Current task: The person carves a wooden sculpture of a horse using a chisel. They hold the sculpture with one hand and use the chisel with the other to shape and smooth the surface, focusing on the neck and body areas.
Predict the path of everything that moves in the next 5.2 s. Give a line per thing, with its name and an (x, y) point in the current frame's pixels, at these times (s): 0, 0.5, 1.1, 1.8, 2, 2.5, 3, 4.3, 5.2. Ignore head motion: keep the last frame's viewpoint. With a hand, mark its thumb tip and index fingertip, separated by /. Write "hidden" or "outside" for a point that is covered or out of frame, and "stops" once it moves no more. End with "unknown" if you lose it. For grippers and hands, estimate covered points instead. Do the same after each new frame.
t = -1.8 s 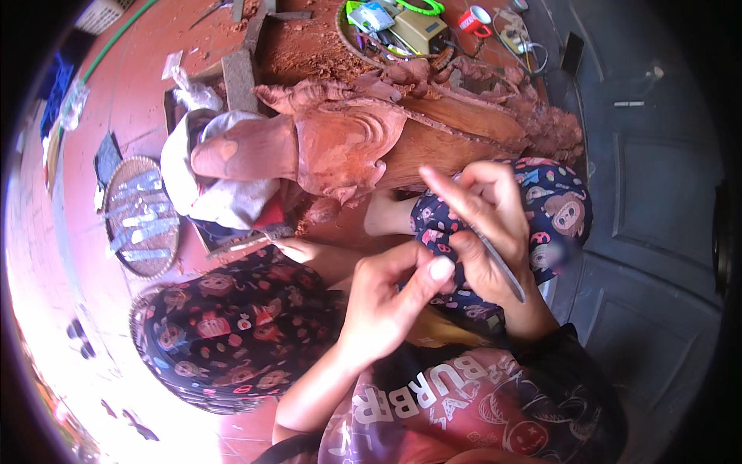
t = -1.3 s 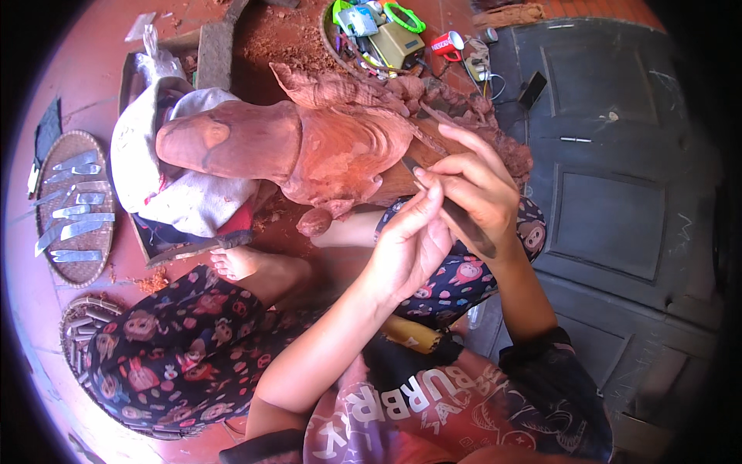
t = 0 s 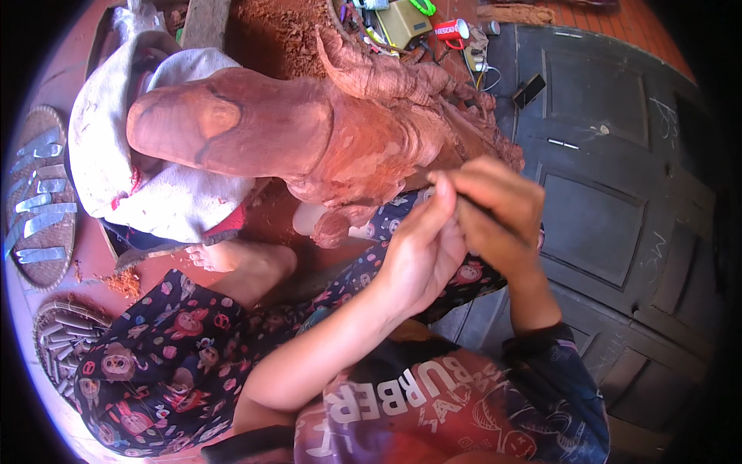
flat steel carving blade: (478, 211) (463, 223) (454, 226) (440, 223) (426, 229) (429, 234) hidden (393, 184) (376, 230)
left hand: (434, 174)/(482, 175) (427, 193)/(465, 186) (419, 194)/(456, 186) (425, 203)/(441, 180) (412, 198)/(419, 171) (415, 207)/(416, 187) (405, 263)/(400, 239) (383, 197)/(362, 186) (377, 226)/(359, 221)
right hand: (453, 188)/(444, 172) (451, 201)/(437, 186) (432, 210)/(430, 184) (424, 191)/(425, 171) (413, 189)/(421, 165) (417, 195)/(422, 168) (421, 342)/(437, 318) (390, 300)/(391, 282) (384, 390)/(387, 361)

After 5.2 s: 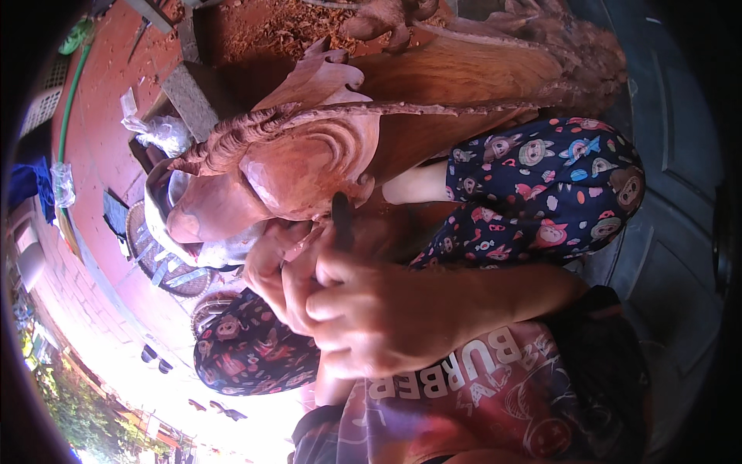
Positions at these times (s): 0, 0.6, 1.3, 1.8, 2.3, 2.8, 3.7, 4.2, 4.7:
flat steel carving blade: (343, 232) (349, 199) (328, 219) (335, 208) (368, 241) (387, 222) (352, 187) (393, 176) (443, 164)
left hand: (346, 226)/(320, 231) (342, 203)/(322, 200) (330, 200)/(310, 199) (339, 207)/(319, 205) (367, 241)/(344, 235) (423, 241)/(371, 231) (388, 182)/(351, 164) (462, 254)/(454, 233) (380, 144)/(450, 91)
right hand: (342, 372)/(352, 349) (330, 340)/(333, 323) (320, 344)/(325, 329) (321, 330)/(331, 317) (350, 369)/(356, 356) (370, 344)/(369, 334) (313, 324)/(306, 303) (454, 372)/(471, 279) (403, 150)/(395, 126)

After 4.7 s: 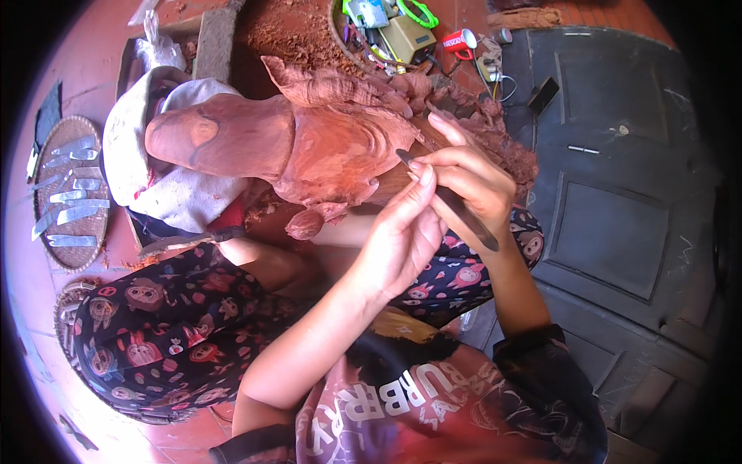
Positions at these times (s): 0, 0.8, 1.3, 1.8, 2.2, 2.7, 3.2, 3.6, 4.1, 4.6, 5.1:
flat steel carving blade: (448, 200) (455, 186) (468, 191) (452, 206) (445, 179) (429, 189) (457, 174) (531, 148) (480, 208) (438, 190) (471, 175)
left hand: (425, 169)/(455, 158) (420, 165)/(456, 150) (473, 259)/(447, 274) (473, 275)/(447, 292) (417, 168)/(442, 181) (407, 151)/(435, 148) (430, 159)/(458, 167) (457, 228)/(429, 220) (490, 271)/(474, 279) (419, 165)/(448, 150) (437, 186)/(461, 170)
right hand: (424, 182)/(424, 164) (429, 173)/(424, 161) (475, 220)/(470, 187) (439, 200)/(445, 170) (426, 161)/(421, 139) (409, 163)/(412, 149) (426, 152)/(425, 128) (486, 184)/(487, 176) (445, 216)/(434, 179) (427, 180)/(422, 156) (439, 166)/(440, 152)

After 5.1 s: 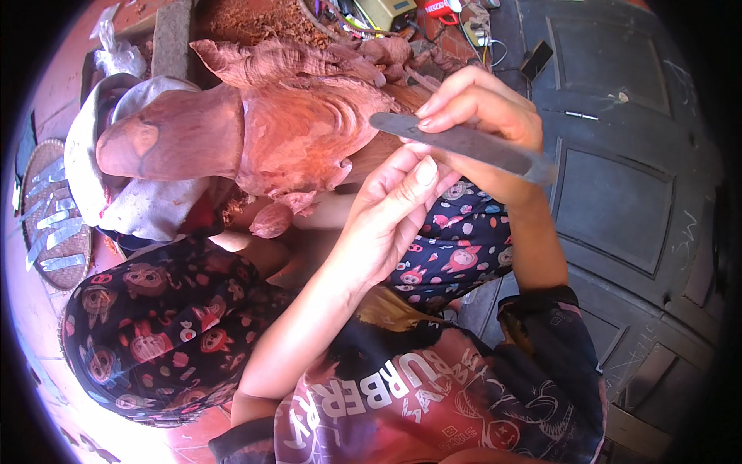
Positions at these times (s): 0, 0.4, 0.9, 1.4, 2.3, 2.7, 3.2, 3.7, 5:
flat steel carving blade: (461, 144) (423, 145) (424, 142) (426, 122) (423, 129) (424, 132) (427, 156) (528, 203) (413, 166)
left hand: (422, 157)/(450, 137) (389, 121)/(430, 104) (379, 124)/(425, 103) (384, 116)/(425, 99) (387, 116)/(429, 105) (385, 120)/(423, 98) (389, 142)/(426, 120) (435, 222)/(419, 236) (372, 153)/(408, 136)
right hand: (425, 135)/(424, 119) (399, 142)/(401, 119) (396, 149)/(396, 118) (397, 128)/(398, 116) (401, 120)/(399, 109) (402, 123)/(403, 117) (403, 146)/(407, 133) (497, 202)/(492, 190) (375, 149)/(382, 141)

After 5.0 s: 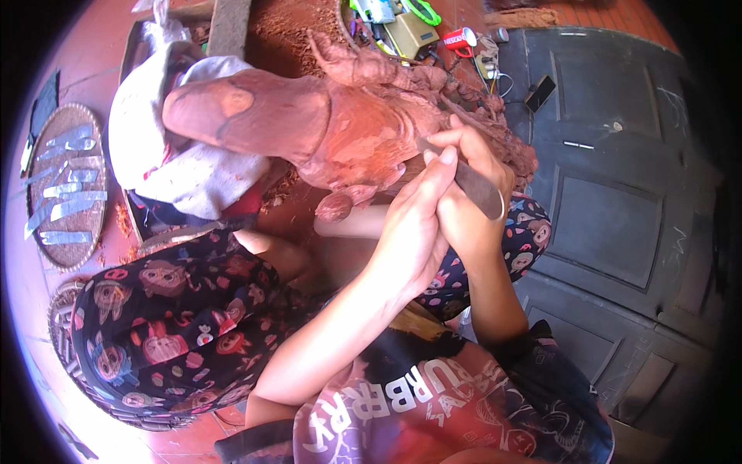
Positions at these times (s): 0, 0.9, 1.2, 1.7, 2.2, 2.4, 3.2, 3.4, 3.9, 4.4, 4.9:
flat steel carving blade: (461, 176) (585, 140) (551, 56) (540, 89) (507, 82) (491, 79) (463, 106) (471, 108) (466, 111) (432, 99) (443, 103)
left hand: (433, 160)/(454, 152) (452, 228)/(446, 221) (450, 218)/(444, 208) (440, 224)/(431, 196) (444, 222)/(426, 184) (413, 218)/(395, 186) (453, 232)/(417, 176) (468, 211)/(423, 157) (472, 195)/(424, 151) (457, 187)/(393, 144) (451, 188)/(385, 147)
right hand: (429, 159)/(435, 154) (590, 160)/(582, 153) (573, 103)/(511, 33) (558, 66)/(536, 65) (499, 71)/(450, 70) (475, 88)/(436, 78) (435, 134)/(419, 120) (434, 126)/(425, 117) (432, 137)/(423, 134) (400, 138)/(389, 133) (404, 143)/(394, 135)

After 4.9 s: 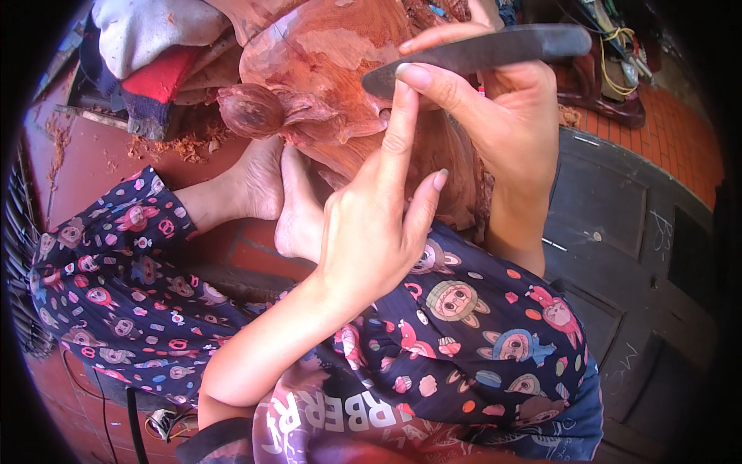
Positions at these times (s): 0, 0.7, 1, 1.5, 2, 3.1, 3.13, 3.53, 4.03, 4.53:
flat steel carving blade: (478, 53) (470, 69) (471, 67) (470, 82) (539, 91) (470, 26) (469, 40) (480, 47) (481, 57) (551, 89)
left hand: (433, 183)/(380, 81) (424, 186)/(382, 85) (424, 183)/(380, 85) (423, 191)/(372, 100) (454, 246)/(432, 135) (454, 226)/(395, 112) (451, 229)/(391, 116) (449, 202)/(408, 92) (440, 201)/(403, 96) (450, 223)/(441, 115)
right hand: (410, 72)/(403, 57) (406, 83)/(400, 64) (405, 85)/(400, 65) (396, 103)/(391, 79) (497, 90)/(481, 67) (384, 87)/(389, 72) (380, 92)/(385, 74) (411, 78)/(408, 66) (412, 77)/(405, 68) (510, 79)/(498, 54)

